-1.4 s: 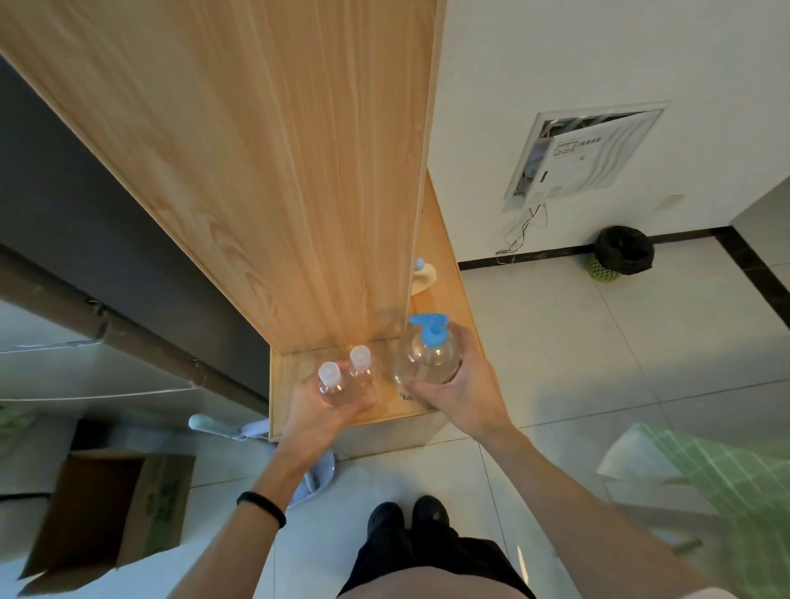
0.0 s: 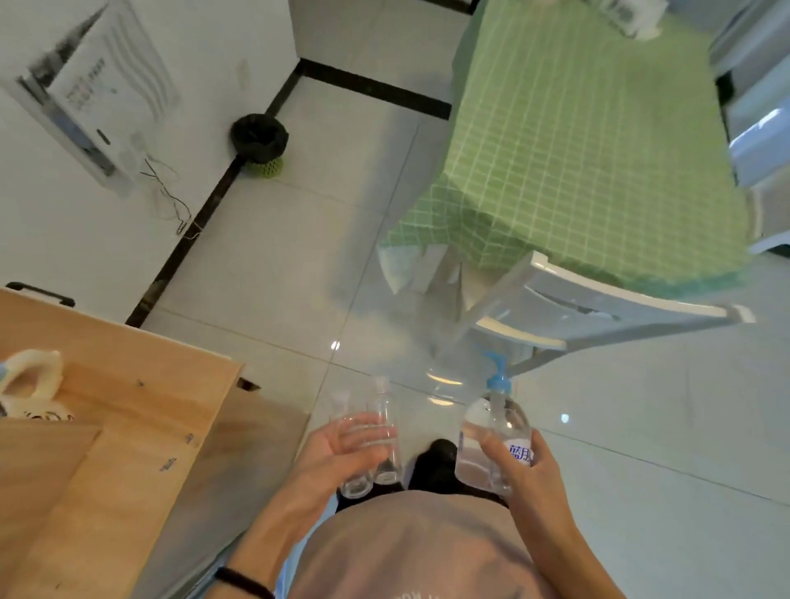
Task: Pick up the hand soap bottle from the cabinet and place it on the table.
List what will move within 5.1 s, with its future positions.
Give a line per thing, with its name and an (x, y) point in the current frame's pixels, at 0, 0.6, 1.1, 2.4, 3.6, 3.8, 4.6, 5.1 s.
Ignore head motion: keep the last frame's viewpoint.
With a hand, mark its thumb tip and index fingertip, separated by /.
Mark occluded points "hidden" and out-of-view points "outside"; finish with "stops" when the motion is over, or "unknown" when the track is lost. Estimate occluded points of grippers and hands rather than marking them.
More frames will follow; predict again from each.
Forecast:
clear hand soap bottle with blue pump: (494, 441) (742, 507) outside outside outside outside outside (765, 61)
small clear plastic bottle: (351, 455) (614, 447) (731, 426) outside outside outside (784, 102) (736, 102)
small clear plastic bottle: (385, 440) (659, 456) (779, 446) outside outside outside outside (750, 82)
small translucent white bottle cap: (342, 400) (629, 402) (753, 394) outside outside outside (771, 83) (727, 87)
small translucent white bottle cap: (381, 385) (673, 411) outside outside outside outside (779, 66) (734, 70)
left hand: (389, 461)/(381, 423) (654, 474)/(627, 440) (756, 459)/(738, 438) outside outside outside outside/(761, 97) (747, 95)/(721, 94)
right hand: (483, 443)/(494, 420) (729, 504)/(730, 489) outside outside outside outside outside/(775, 77) (756, 75)/(740, 65)

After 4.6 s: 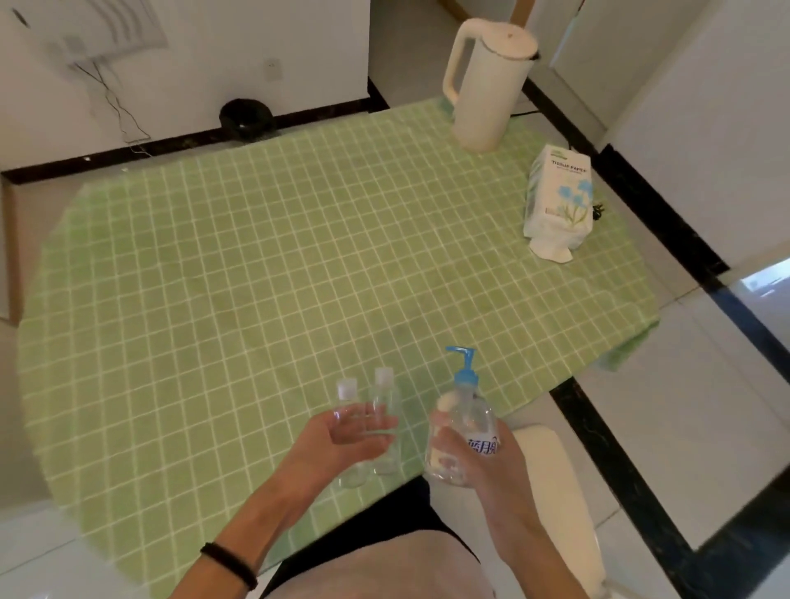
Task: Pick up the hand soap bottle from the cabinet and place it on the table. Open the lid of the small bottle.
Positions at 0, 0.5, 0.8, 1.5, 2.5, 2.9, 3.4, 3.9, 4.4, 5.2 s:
clear hand soap bottle with blue pump: (462, 433) (449, 368) (468, 310) (502, 264) (504, 278) (503, 278) (503, 277) (501, 276) (516, 284) (516, 284)
small clear plastic bottle: (349, 441) (360, 385) (397, 331) (439, 301) (440, 298) (446, 300) (442, 300) (451, 310) (478, 324) (476, 324)
small clear plastic bottle: (385, 429) (386, 373) (423, 318) (465, 289) (470, 295) (477, 296) stops
small translucent white bottle cap: (347, 389) (354, 349) (393, 304) (437, 293) (435, 279) (441, 282) (438, 281) (447, 290) (503, 306) (497, 306)
small translucent white bottle cap: (384, 377) (382, 334) (419, 288) (468, 281) (467, 275) (473, 277) stops
left hand: (390, 447)/(384, 410) (391, 393)/(386, 363) (425, 334)/(420, 312) (460, 306)/(454, 282) (462, 307)/(454, 283) (462, 311)/(446, 281) (453, 310)/(444, 290) (467, 320)/(452, 296) (488, 334)/(476, 312) (481, 332)/(475, 312)
right hand: (434, 437)/(456, 409) (427, 377)/(447, 350) (449, 321)/(464, 295) (486, 293)/(503, 249) (492, 305)/(506, 259) (489, 305)/(504, 257) (490, 305)/(503, 256) (490, 306)/(502, 256) (509, 312)/(504, 305) (499, 314)/(499, 293)

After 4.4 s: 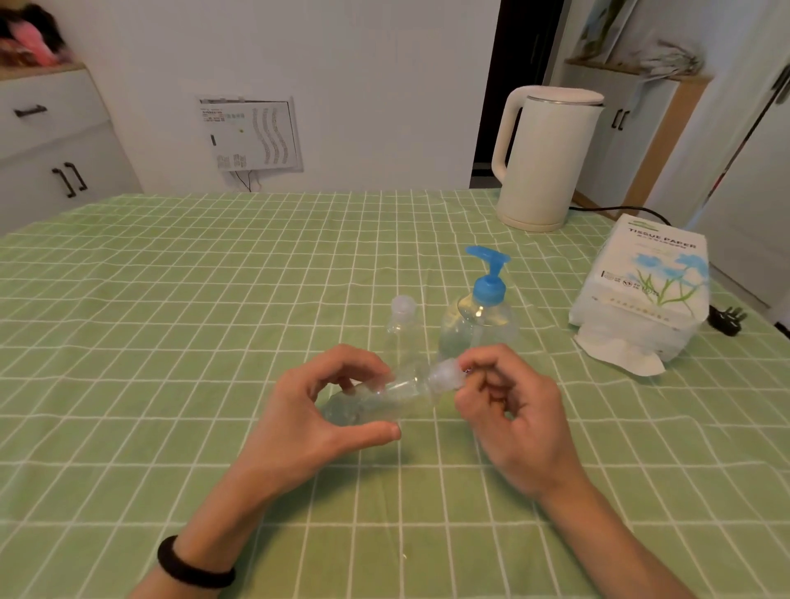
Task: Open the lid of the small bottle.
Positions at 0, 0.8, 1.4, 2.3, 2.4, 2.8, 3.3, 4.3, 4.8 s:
small clear plastic bottle: (383, 398) (384, 398) (385, 403) (290, 332) (287, 337) (281, 342) (288, 333) stops
small clear plastic bottle: (404, 341) (404, 341) (404, 341) (404, 341) (404, 341) (404, 341) (404, 341) (375, 361) (375, 364)
small translucent white bottle cap: (447, 375) (441, 378) (447, 388) (544, 365) (542, 365) (535, 364) hidden hidden hidden
small translucent white bottle cap: (404, 308) (404, 308) (404, 308) (404, 308) (404, 308) (404, 308) (404, 308) (430, 337) (432, 340)
left hand: (398, 427)/(386, 370) (387, 419)/(389, 374) (389, 427)/(392, 381) (297, 353)/(295, 326) (296, 357)/(290, 329) (297, 366)/(290, 323) (405, 359)/(358, 281) (396, 387)/(396, 329) (392, 389)/(396, 333)
right hand: (453, 388)/(454, 377) (448, 403)/(450, 351) (445, 406)/(443, 350) (534, 368)/(541, 350) (530, 371)/(539, 350) (522, 372)/(537, 345) (534, 328)/(535, 319) (428, 347)/(423, 308) (430, 356)/(435, 299)

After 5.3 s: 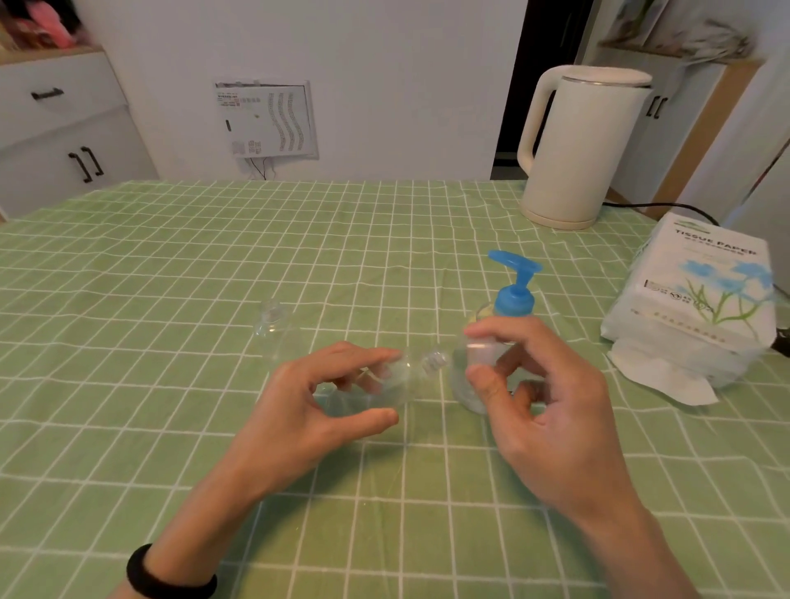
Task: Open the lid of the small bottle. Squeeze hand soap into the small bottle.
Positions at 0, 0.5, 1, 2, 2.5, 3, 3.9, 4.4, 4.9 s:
small clear plastic bottle: (383, 382) (393, 382) (388, 381) (416, 311) (435, 312) (435, 314) (424, 312) (420, 317) (419, 319)
small translucent white bottle cap: (481, 353) (602, 367) (584, 386) stops
left hand: (392, 414)/(398, 348) (402, 410)/(395, 349) (396, 407)/(393, 348) (431, 328)/(419, 292) (437, 334)/(428, 287) (436, 338)/(424, 287) (427, 335)/(410, 282) (422, 341)/(407, 286) (424, 344)/(409, 292)
right hand: (472, 361)/(471, 334) (590, 367)/(600, 347) (572, 389)/(580, 368) (506, 268)/(493, 263) (497, 188)/(468, 205) (512, 181)/(467, 212) (496, 226)/(473, 215) (497, 231)/(474, 220) (498, 240)/(472, 225)

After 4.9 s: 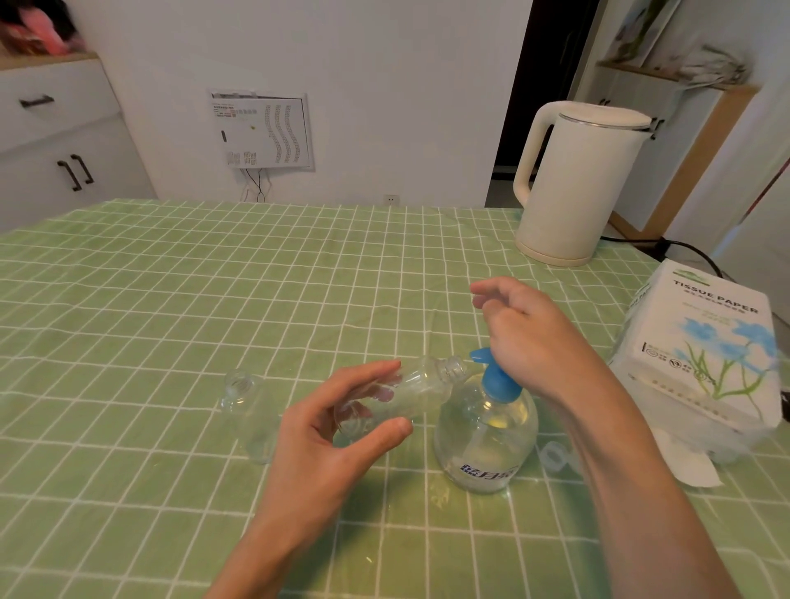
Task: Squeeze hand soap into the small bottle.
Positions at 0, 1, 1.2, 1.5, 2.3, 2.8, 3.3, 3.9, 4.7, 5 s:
small clear plastic bottle: (402, 394) (416, 374) (408, 382) (403, 378) (421, 386) (416, 385) (411, 385) stops
left hand: (407, 424)/(393, 362) (422, 399)/(413, 337) (413, 411)/(404, 349) (408, 409)/(397, 345) (424, 419)/(410, 371) (417, 416)/(410, 365) (411, 414)/(405, 367) (411, 413)/(403, 365) (411, 419)/(401, 368) (411, 425)/(403, 373)
right hand: (492, 301)/(464, 280) (491, 296)/(464, 276) (488, 301)/(457, 281) (488, 307)/(457, 286) (485, 310)/(456, 287) (489, 325)/(449, 296) (494, 324)/(452, 293) (493, 324)/(450, 295) (493, 320)/(456, 289) (499, 313)/(463, 284)

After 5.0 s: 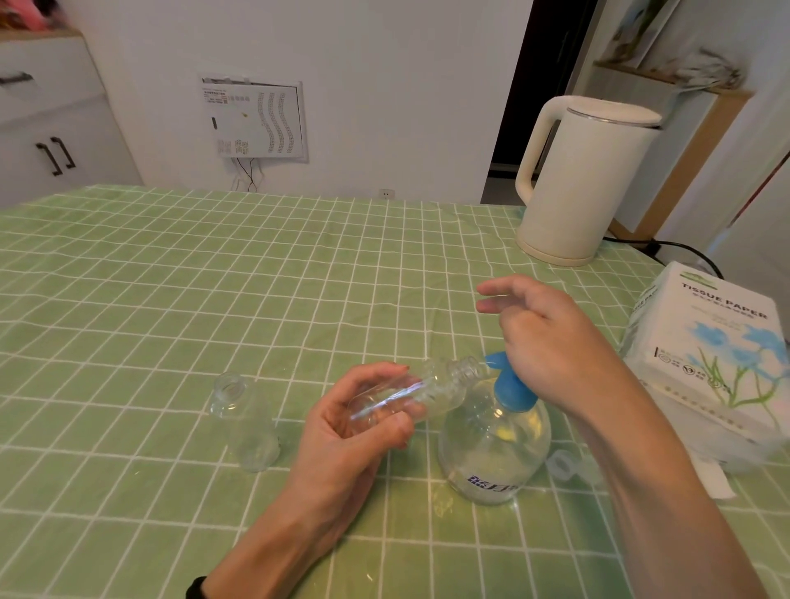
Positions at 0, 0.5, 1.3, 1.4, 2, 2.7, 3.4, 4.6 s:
right hand: (510, 315)/(471, 283) (504, 323)/(464, 293) (507, 317)/(467, 284) (505, 318)/(467, 286) (501, 316)/(464, 288) (498, 317)/(462, 289) (500, 318)/(464, 289) (497, 325)/(460, 295)

